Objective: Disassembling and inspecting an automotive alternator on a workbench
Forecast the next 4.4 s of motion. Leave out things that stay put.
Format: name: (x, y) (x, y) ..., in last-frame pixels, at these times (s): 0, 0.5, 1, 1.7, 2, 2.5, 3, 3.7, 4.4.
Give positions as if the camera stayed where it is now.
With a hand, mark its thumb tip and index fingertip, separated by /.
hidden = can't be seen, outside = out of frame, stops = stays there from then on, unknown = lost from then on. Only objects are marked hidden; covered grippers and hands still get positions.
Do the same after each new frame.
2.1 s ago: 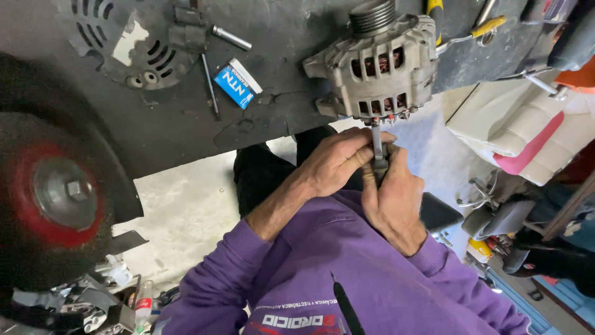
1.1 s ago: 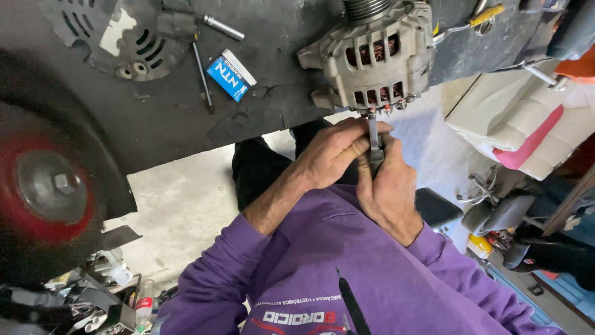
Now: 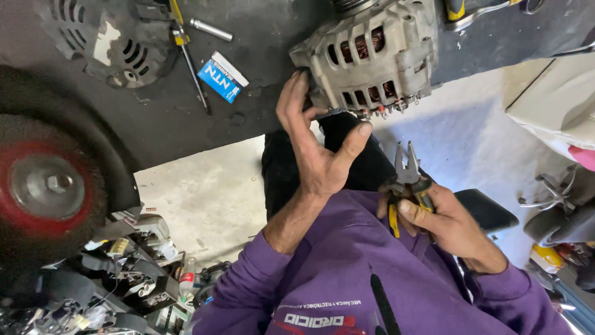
silver alternator: (364, 54) (369, 49) (372, 47) (370, 48) (372, 44) (369, 42) (366, 38) (369, 43) (369, 45)
yellow and black pliers: (408, 188) (395, 180) (381, 181) (386, 186) (378, 202) (420, 200) (409, 177) (414, 183) (400, 183)
left hand: (371, 130)/(305, 80) (365, 129)/(305, 81) (365, 127)/(316, 88) (368, 128)/(319, 89) (372, 125)/(317, 86) (393, 125)/(311, 77) (387, 117)/(311, 75) (381, 126)/(313, 85) (381, 125)/(314, 86)
right hand: (398, 206)/(379, 197) (402, 194)/(383, 228) (378, 185)/(348, 220) (376, 184)/(356, 213) (364, 213)/(349, 243) (417, 217)/(409, 236) (415, 190)/(375, 206) (412, 171)/(386, 197) (394, 191)/(371, 217)

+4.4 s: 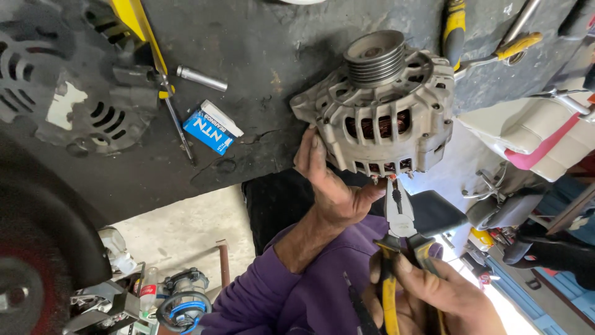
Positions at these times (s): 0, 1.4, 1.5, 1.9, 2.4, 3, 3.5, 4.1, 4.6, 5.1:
silver alternator: (379, 112) (379, 118) (380, 117) (382, 109) (387, 104) (375, 111) (374, 115) (378, 116) (397, 114) (366, 112)
yellow and black pliers: (403, 246) (534, 231) (509, 236) (457, 261) (457, 238) (432, 273) (435, 272) (467, 264) (552, 227) (563, 219)
left hand: (385, 188)/(317, 145) (416, 196)/(315, 142) (415, 194)/(316, 140) (417, 185)/(315, 138) (411, 184)/(320, 137) (404, 191)/(312, 141) (399, 191)/(308, 143) (407, 187)/(310, 141) (384, 193)/(334, 162) (373, 167)/(386, 91)
right hand: (399, 257)/(373, 278) (503, 265)/(472, 236) (485, 266)/(468, 257) (467, 301)/(436, 282) (449, 261)/(395, 280) (466, 276)/(435, 284) (591, 252)/(538, 268) (455, 282)/(417, 299) (533, 250)/(505, 247) (547, 233)/(528, 228)

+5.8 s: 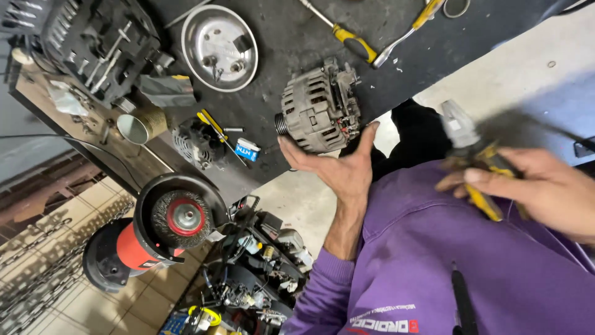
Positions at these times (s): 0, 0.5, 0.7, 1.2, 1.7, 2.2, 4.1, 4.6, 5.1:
yellow and black pliers: (474, 156) (386, 199) (378, 191) (364, 204) (383, 155) (363, 157) hidden hidden hidden
left hand: (371, 128)/(282, 144) (372, 175)/(400, 159) (373, 164)/(395, 169) (377, 123)/(364, 89) (375, 133)/(366, 58) (370, 107)/(358, 74) (363, 73)/(357, 68) (366, 75)/(363, 73) (366, 73)/(361, 74)
right hand: (468, 180)/(447, 174) (397, 222)/(383, 221) (389, 210)/(360, 213) (365, 217)/(344, 213) (388, 163)/(385, 131) (385, 157)/(368, 132) unknown

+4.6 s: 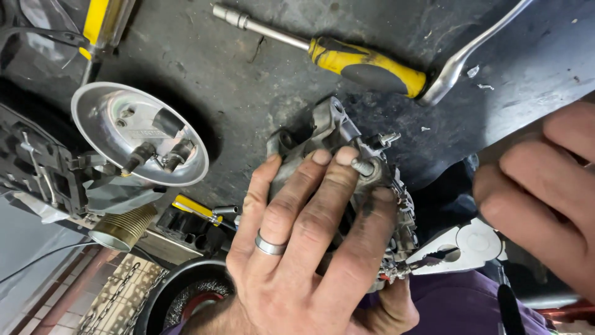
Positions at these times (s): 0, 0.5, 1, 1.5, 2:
silver alternator: (342, 195) (338, 192) (334, 207) (325, 216) (325, 224)
yellow and black pliers: hidden hidden (467, 287) (430, 272) (409, 323)
left hand: (403, 290)/(391, 193) (401, 279)/(387, 195) (432, 269)/(388, 196) (415, 258)/(375, 201) (419, 270)/(380, 211)

